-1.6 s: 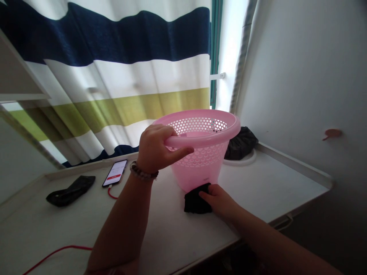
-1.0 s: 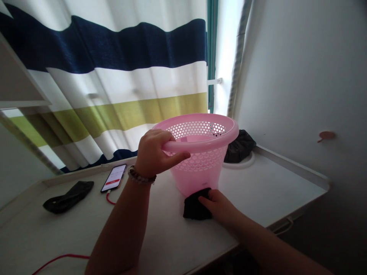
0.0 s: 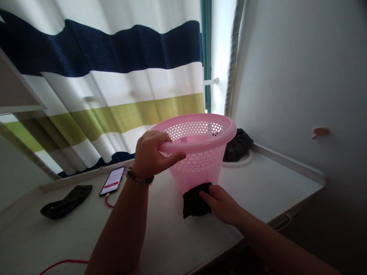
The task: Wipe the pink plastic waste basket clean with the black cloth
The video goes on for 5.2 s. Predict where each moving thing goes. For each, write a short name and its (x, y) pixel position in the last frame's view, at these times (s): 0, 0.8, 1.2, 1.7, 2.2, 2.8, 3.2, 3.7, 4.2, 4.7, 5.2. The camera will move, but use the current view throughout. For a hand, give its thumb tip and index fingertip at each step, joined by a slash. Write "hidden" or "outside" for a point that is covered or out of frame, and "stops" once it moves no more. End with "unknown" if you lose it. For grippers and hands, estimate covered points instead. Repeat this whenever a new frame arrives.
black cloth: (197, 200) (200, 199) (200, 188) (203, 201) (199, 189) (201, 182) (207, 201) (201, 187) (196, 206) (198, 194) (197, 207)
left hand: (184, 155)/(169, 150) (184, 154)/(170, 149) (185, 154)/(169, 149) (188, 154)/(170, 150) (187, 155)/(169, 150) (186, 153)/(170, 149) (185, 154)/(168, 150) (182, 156)/(165, 151) (178, 157)/(162, 152) (185, 157)/(175, 137) (192, 155)/(170, 153)
right hand: (201, 192)/(207, 202) (203, 192)/(210, 202) (204, 179)/(204, 189) (203, 191)/(204, 198) (203, 180)/(200, 184) (207, 172)/(202, 174) (206, 190)/(205, 195) (208, 175)/(202, 179) (198, 196)/(201, 206) (203, 184)/(199, 189) (199, 194)/(198, 202)

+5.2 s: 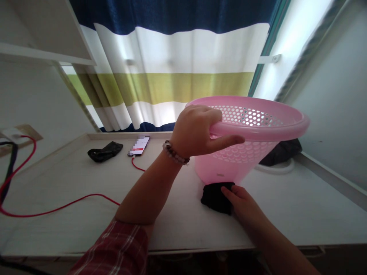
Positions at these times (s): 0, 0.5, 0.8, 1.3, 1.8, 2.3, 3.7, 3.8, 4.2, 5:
black cloth: (217, 197) (229, 174) (215, 191) (229, 176) (221, 193) (227, 178) (233, 177) (233, 177) (225, 192) (227, 189)
left hand: (246, 143)/(212, 134) (244, 139)/(213, 132) (243, 139)/(215, 131) (241, 138)/(216, 130) (243, 139)/(216, 130) (243, 138)/(217, 129) (243, 137)/(219, 129) stops
right hand: (223, 186)/(219, 193) (242, 168)/(234, 172) (222, 183)/(219, 192) (238, 171)/(229, 175) (225, 186)/(221, 191) (234, 172)/(227, 175) (242, 170)/(232, 173) (242, 169)/(232, 172) (230, 183)/(224, 187) (232, 180)/(226, 183)

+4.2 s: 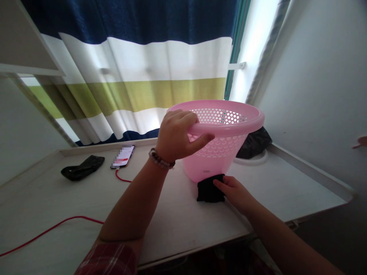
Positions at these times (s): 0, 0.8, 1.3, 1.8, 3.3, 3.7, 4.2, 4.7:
black cloth: (210, 189) (212, 187) (210, 185) (220, 169) (220, 166) (210, 183) (218, 170) (209, 183)
right hand: (213, 180)/(209, 185) (215, 178)/(211, 181) (213, 175)/(208, 177) (225, 162)/(219, 163) (223, 160)/(219, 160) (211, 176)/(208, 178) (220, 162)/(216, 162) (209, 175)/(207, 178)

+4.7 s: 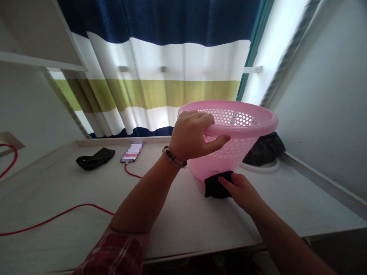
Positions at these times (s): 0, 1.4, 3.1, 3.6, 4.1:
pink plastic waste basket: (223, 142) (224, 142) (276, 167) (267, 170) (254, 144)
black cloth: (218, 186) (218, 189) hidden hidden (239, 206)
left hand: (230, 138)/(208, 134) (226, 140)/(203, 135) (244, 207)/(224, 187) (224, 219)/(226, 207) (245, 188)/(211, 157)

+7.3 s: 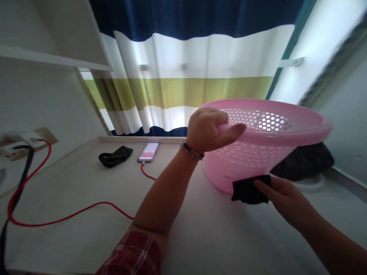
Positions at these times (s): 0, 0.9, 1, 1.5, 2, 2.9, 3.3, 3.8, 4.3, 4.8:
pink plastic waste basket: (252, 145) (263, 159) (261, 161) (259, 160) (257, 159) (255, 158) (265, 163) (263, 162) (262, 160) (261, 159)
black cloth: hidden (273, 206) (262, 210) (267, 200) (244, 212) (250, 214) (288, 204) (273, 214) (264, 217) (284, 207)
left hand: (248, 129)/(216, 133) (242, 129)/(215, 136) (243, 129)/(215, 136) (242, 129)/(218, 136) (242, 129)/(217, 136) (244, 129)/(217, 137) (240, 129)/(214, 136) (236, 129)/(212, 136) (232, 129)/(211, 135) (232, 127)/(212, 136)

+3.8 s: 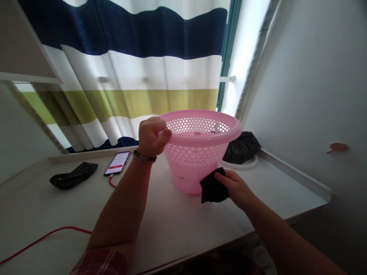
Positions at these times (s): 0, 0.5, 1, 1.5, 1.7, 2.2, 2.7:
black cloth: (214, 187) (214, 193) (220, 180) (214, 196) (214, 195) (214, 182) (210, 183)
left hand: (171, 130)/(161, 138) (170, 131)/(161, 137) (170, 130)/(162, 138) (174, 129)/(171, 114) (202, 150)/(198, 134) (201, 147)/(184, 140) (195, 148)/(179, 141)
right hand: (216, 174)/(211, 177) (212, 180)/(209, 185) (219, 166)/(214, 169) (211, 184)/(208, 188) (211, 183)/(208, 187) (216, 169)/(210, 173) (216, 171)/(208, 175)

